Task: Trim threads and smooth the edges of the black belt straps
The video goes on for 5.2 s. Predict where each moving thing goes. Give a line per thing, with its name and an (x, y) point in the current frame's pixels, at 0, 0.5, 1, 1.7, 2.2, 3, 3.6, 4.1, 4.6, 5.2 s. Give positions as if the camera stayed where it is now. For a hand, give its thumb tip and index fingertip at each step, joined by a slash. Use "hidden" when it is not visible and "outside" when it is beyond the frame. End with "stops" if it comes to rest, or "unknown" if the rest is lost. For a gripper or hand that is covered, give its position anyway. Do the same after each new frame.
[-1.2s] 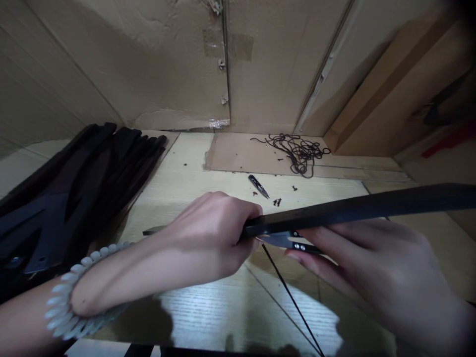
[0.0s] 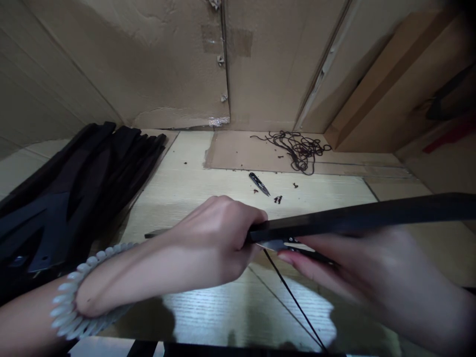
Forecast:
black-handled thread snips: (294, 247) (296, 247) (301, 246) (293, 245) (292, 245) (299, 245) (300, 244) (301, 244) (307, 242) (306, 245)
left hand: (250, 242)/(252, 254) (253, 247)/(257, 258) (254, 245)/(257, 258) (255, 250)/(260, 259) (254, 245)/(258, 255) (264, 249)/(260, 261) (263, 248)/(259, 259) (258, 247)/(256, 258) (258, 242)/(253, 255) (259, 245)/(251, 256)
right hand: (291, 249)/(290, 256) (290, 247)/(283, 238) (299, 255)/(294, 251) (292, 249)/(285, 240) (290, 247)/(287, 243) (295, 250)/(294, 254) (296, 252)/(289, 251) (296, 244)/(292, 246) (299, 244)/(310, 262) (302, 250)/(299, 260)

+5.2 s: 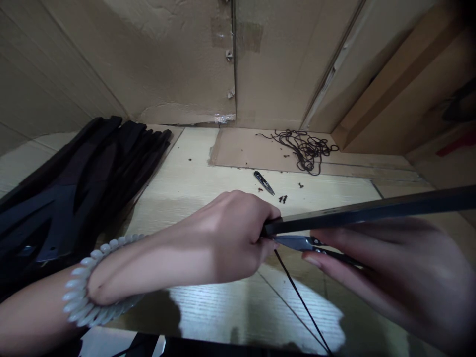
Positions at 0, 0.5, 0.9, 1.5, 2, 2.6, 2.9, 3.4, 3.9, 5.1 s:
black-handled thread snips: (318, 246) (317, 248) (315, 247) (319, 243) (316, 245) (312, 245) (309, 244) (309, 242) (317, 249) (318, 248)
right hand: (314, 250)/(310, 261) (314, 248)/(319, 264) (316, 250)/(309, 255) (318, 243)/(313, 255) (315, 249)/(317, 265) (309, 246)/(302, 244) (309, 248)/(302, 252) (303, 246)/(298, 244) (320, 253)/(308, 258) (319, 253)/(303, 242)

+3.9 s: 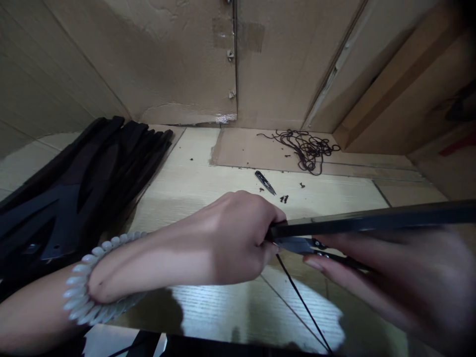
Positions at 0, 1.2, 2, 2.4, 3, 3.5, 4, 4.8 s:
long black strap: (271, 233) (269, 233) (261, 221) (247, 192) (239, 119) (228, 141) (218, 140) (220, 142)
black-handled thread snips: hidden hidden (310, 305) (310, 321) (305, 283) (303, 275) (305, 279) (314, 292)
long black cord: (304, 302) (303, 303) (304, 301) (298, 287) (290, 241) (286, 246) (285, 251) (285, 251)
left hand: (266, 245)/(263, 256) (266, 245)/(261, 256) (272, 242)/(259, 250) (272, 222)/(262, 223) (247, 134)/(241, 136) (240, 156)/(232, 151) (247, 146)/(231, 144) (256, 141)/(236, 141)
right hand: (321, 252)/(309, 258) (320, 252)/(304, 241) unknown

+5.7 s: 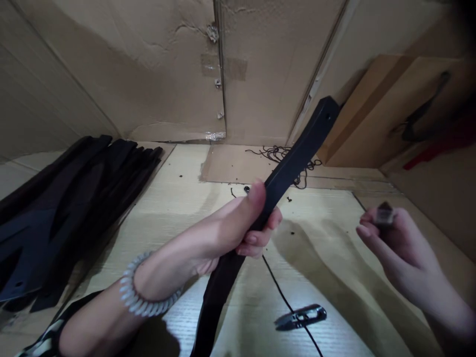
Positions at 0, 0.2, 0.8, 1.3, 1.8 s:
long black strap: (251, 226) (247, 231) (243, 233) (250, 229) (270, 205)
flat pointed metal blade: (384, 217) (397, 253) (280, 267) (310, 265) (312, 267)
left hand: (268, 163)/(269, 227) (249, 153)/(268, 226) (248, 159)/(265, 222) (268, 202)/(281, 212) (295, 176)/(313, 202)
right hand: (358, 227)/(360, 226) (323, 222)/(323, 207) (264, 218)/(262, 224) (281, 220)/(281, 230) (291, 197)/(296, 212)

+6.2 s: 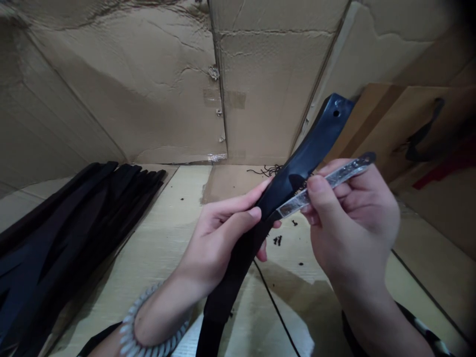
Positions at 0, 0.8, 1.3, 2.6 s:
long black strap: (257, 230) (255, 230) (257, 231) (264, 240)
flat pointed metal blade: (324, 185) (304, 189) (315, 183) (314, 198)
left hand: (271, 206)/(275, 181) (271, 203)/(279, 182) (270, 203)/(280, 186) (276, 211)/(302, 195)
right hand: (302, 178)/(318, 180) (288, 186)/(326, 164) (305, 173)/(333, 154) (311, 174)/(326, 179)

